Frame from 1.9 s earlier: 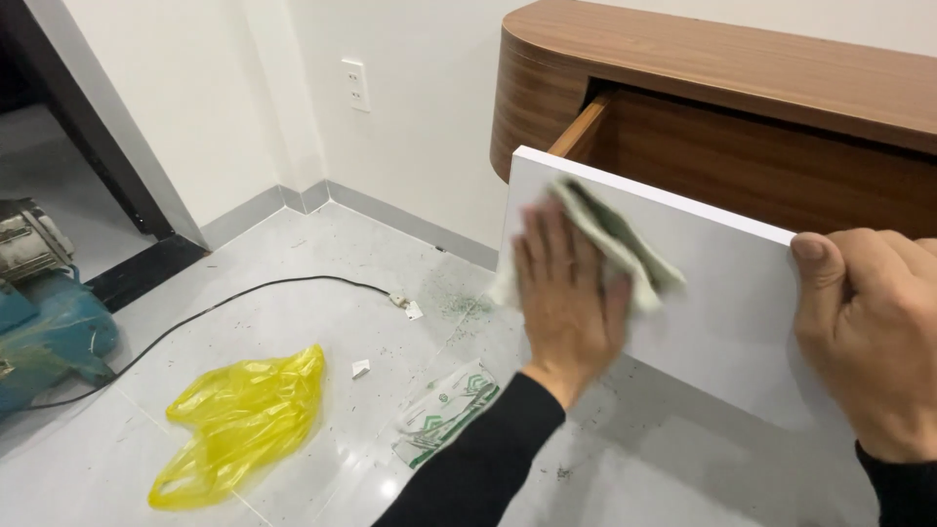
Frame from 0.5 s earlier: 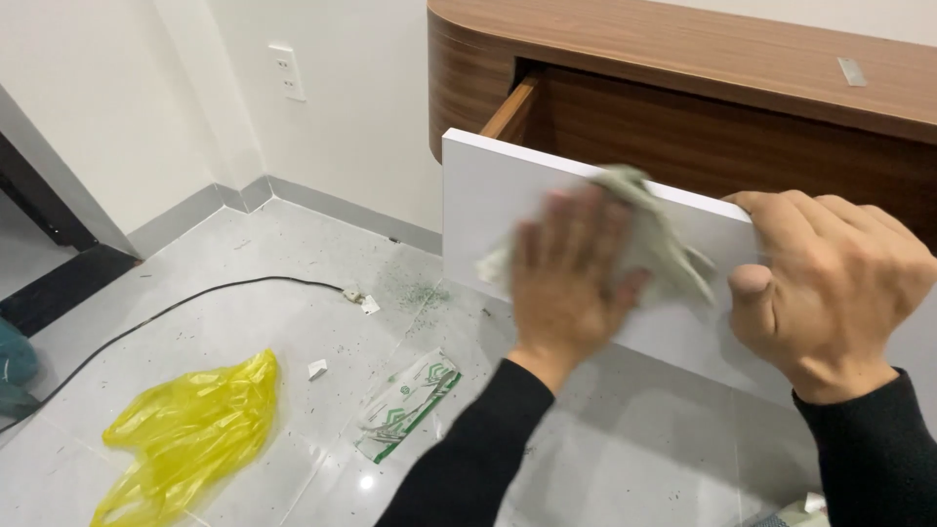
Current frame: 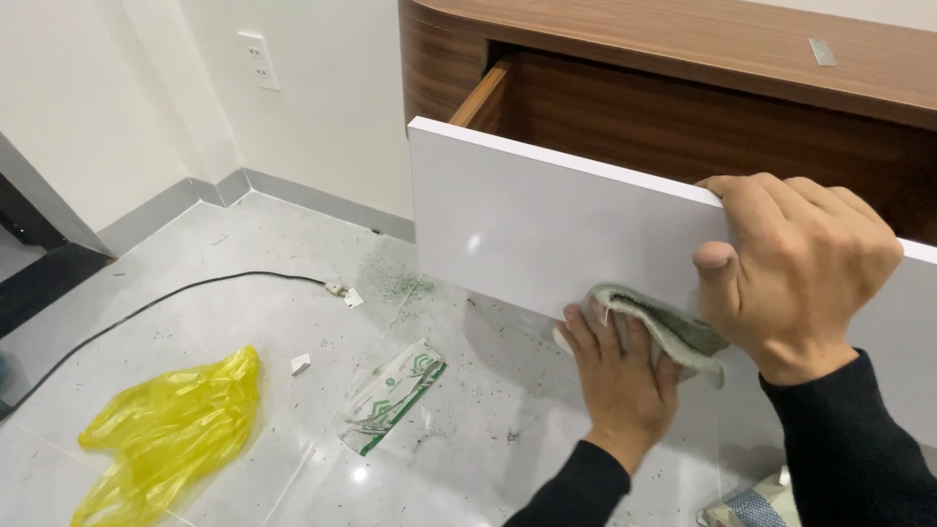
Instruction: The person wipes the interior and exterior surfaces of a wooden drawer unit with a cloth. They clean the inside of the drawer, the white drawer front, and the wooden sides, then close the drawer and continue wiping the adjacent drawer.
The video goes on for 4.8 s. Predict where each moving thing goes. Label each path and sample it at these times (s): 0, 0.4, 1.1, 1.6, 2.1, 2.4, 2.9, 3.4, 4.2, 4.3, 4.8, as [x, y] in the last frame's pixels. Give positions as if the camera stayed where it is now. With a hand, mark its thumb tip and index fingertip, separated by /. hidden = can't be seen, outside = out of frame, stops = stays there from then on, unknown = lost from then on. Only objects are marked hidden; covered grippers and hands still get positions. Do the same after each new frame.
grey-green cleaning cloth: [659, 328] [507, 307] [571, 381] [640, 461] outside [901, 517] [862, 490] [725, 439] [872, 504] outside [854, 497]
left hand: [673, 355]/[627, 304] [544, 317]/[546, 297] [631, 388]/[549, 345] [624, 445]/[667, 446] [824, 339]/[848, 285] [814, 203]/[680, 224] [821, 241]/[684, 235] [825, 240]/[689, 243] [808, 249]/[727, 208] [804, 252]/[739, 197] [793, 255]/[732, 199]
right hand: [708, 252]/[707, 193] [708, 257]/[718, 207] [658, 382]/[656, 356] [668, 446]/[636, 430] outside outside outside [769, 406]/[777, 431] outside outside outside

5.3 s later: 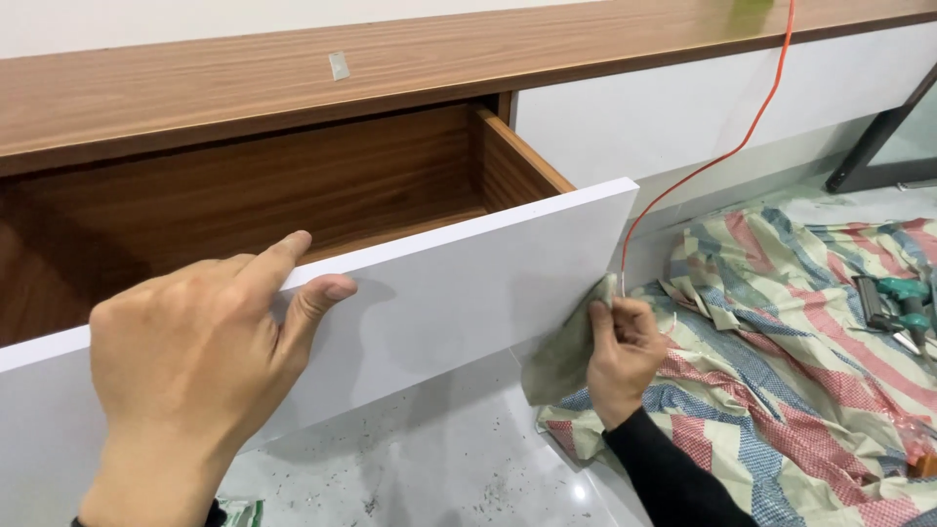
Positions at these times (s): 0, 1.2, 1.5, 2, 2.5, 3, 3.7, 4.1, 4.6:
grey-green cleaning cloth: [568, 351] [550, 298] [530, 280] [604, 251] [627, 259] [584, 257] [209, 409] [260, 392] [29, 494]
left hand: [339, 283]/[293, 249] [362, 307]/[277, 233] [360, 309]/[276, 231] [364, 314]/[280, 231] [382, 313]/[289, 237] outside outside outside outside
right hand: [595, 304]/[602, 307] [535, 225]/[525, 197] [488, 237]/[476, 217] [588, 207]/[560, 192] [614, 206]/[592, 196] [559, 229]/[540, 202] [175, 337]/[138, 311] [188, 330]/[174, 310] [63, 413]/outside

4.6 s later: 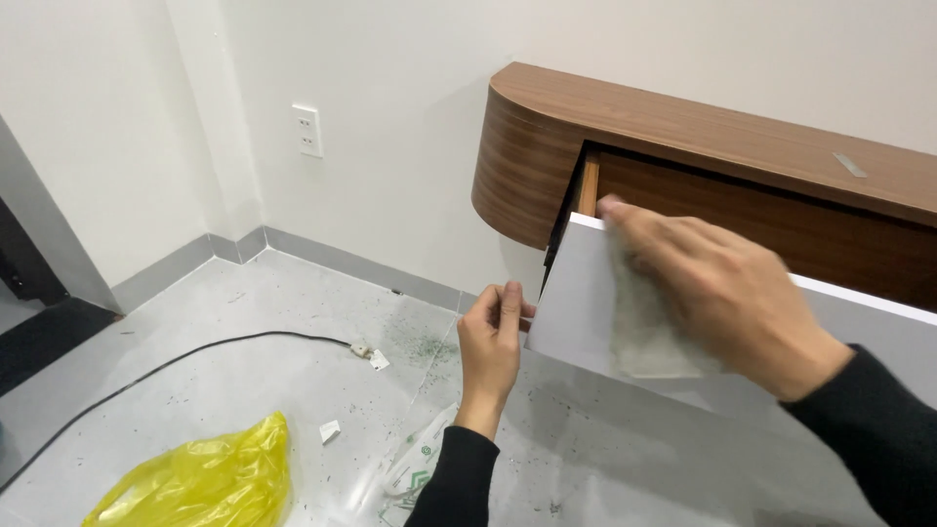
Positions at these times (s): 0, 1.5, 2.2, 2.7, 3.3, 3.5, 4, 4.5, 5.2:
grey-green cleaning cloth: [647, 322] [576, 341] [596, 274] [588, 301] [698, 396] [601, 376] [587, 383] [708, 485] outside
left hand: [513, 285]/[527, 319] [561, 318]/[528, 287] [570, 226]/[585, 198] [561, 263]/[549, 220] [641, 384]/[610, 373] [552, 357]/[579, 314] [543, 359]/[546, 350] [655, 420]/[682, 403] outside
right hand: [652, 291]/[619, 212] [692, 247]/[702, 246] [704, 249]/[703, 256] [707, 256]/[700, 246] [727, 261]/[716, 236] [723, 266]/[717, 241] [718, 272]/[712, 240] [813, 378]/[810, 330] outside

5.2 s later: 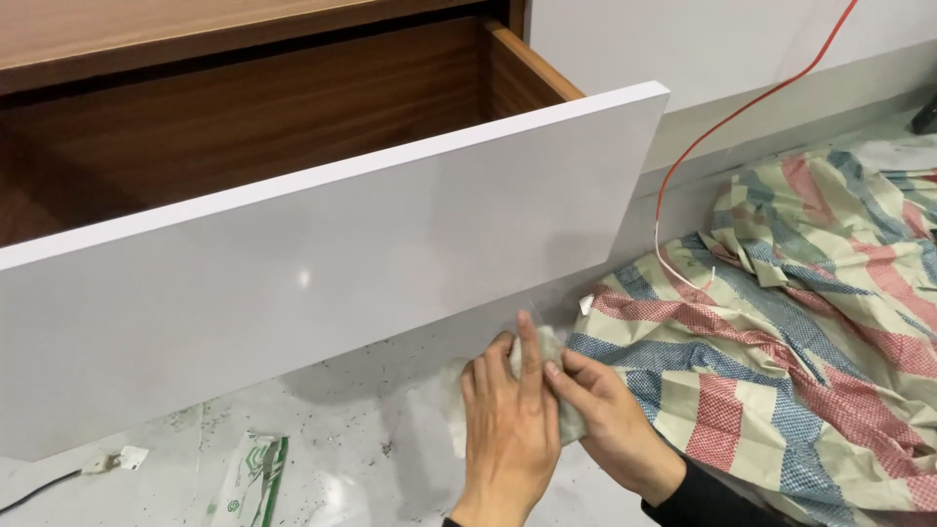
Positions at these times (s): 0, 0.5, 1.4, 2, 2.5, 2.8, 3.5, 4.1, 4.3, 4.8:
grey-green cleaning cloth: [534, 384] [587, 358] [495, 383] [467, 419] [382, 410] [408, 417] [169, 503] [286, 446] outside outside
left hand: [545, 380]/[525, 316] [230, 142]/[158, 90] [15, 276]/[30, 255] [17, 269]/[30, 271] [43, 248]/outside [34, 255]/outside outside outside outside outside
right hand: [547, 369]/[519, 359] [605, 283]/[591, 291] [474, 326]/[479, 328] [453, 322]/[462, 321] [343, 347]/[351, 360] [398, 325]/[402, 353] [110, 425]/[128, 408] [241, 371]/[290, 415] [33, 449]/[124, 474] [9, 457]/[94, 480]

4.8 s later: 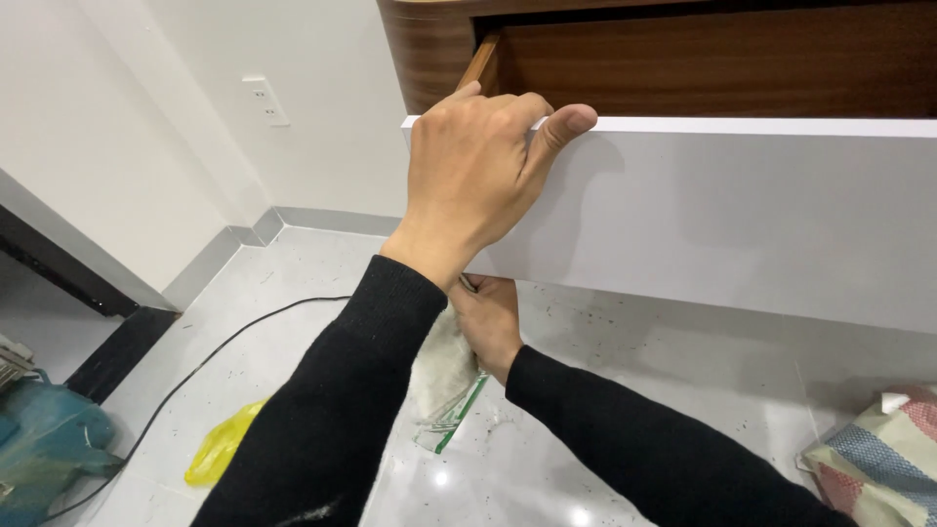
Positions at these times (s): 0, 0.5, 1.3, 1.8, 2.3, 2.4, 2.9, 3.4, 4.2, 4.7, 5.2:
grey-green cleaning cloth: [442, 363] [606, 370] [749, 388] [836, 391] outside outside outside outside outside outside outside
left hand: [585, 124]/[511, 168] [593, 129]/[555, 133] [594, 136]/[561, 123] unknown
right hand: [435, 266]/[470, 308] [587, 290]/[592, 326] [747, 312]/[773, 372] [887, 329]/[891, 366] outside outside outside outside outside outside outside

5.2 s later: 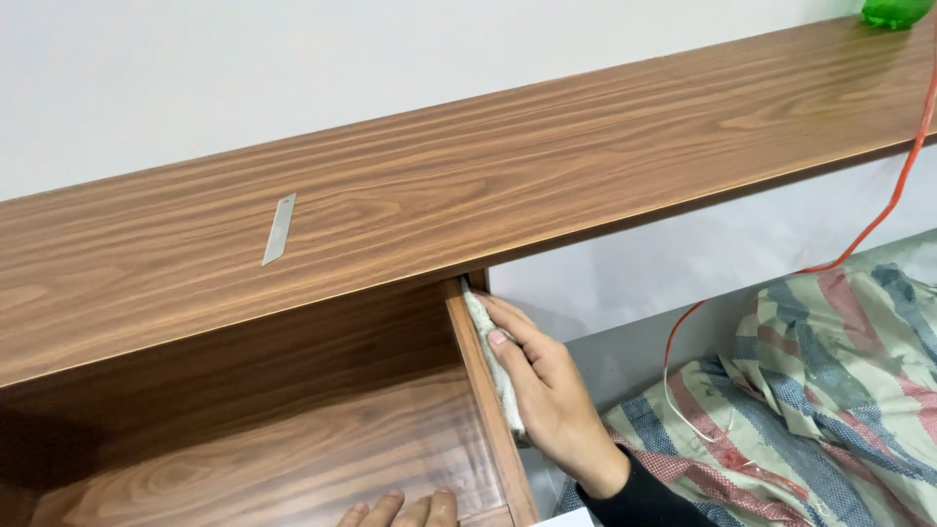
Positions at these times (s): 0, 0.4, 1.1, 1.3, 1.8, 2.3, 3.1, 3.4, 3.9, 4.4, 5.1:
grey-green cleaning cloth: [495, 363] [490, 351] [488, 337] [479, 338] [442, 343] [304, 452] [436, 415] [402, 399] [440, 431] [338, 373] [414, 437]
left hand: outside/[448, 497] [453, 502]/[453, 497] outside/[455, 488] outside/[450, 489] outside/[315, 305] [369, 367]/[340, 387] [425, 350]/[424, 355] [454, 433]/[480, 426] [454, 502]/[491, 496] [406, 360]/[404, 364] [447, 374]/[447, 377]
right hand: [495, 335]/[474, 300] [494, 365]/[476, 326] [485, 330]/[474, 294] [504, 368]/[489, 336] [467, 326]/[440, 285] [422, 475]/[433, 427] [445, 457]/[448, 439] [458, 454]/[465, 443] [484, 435]/[485, 433] [471, 445]/[473, 436] [459, 453]/[457, 446]

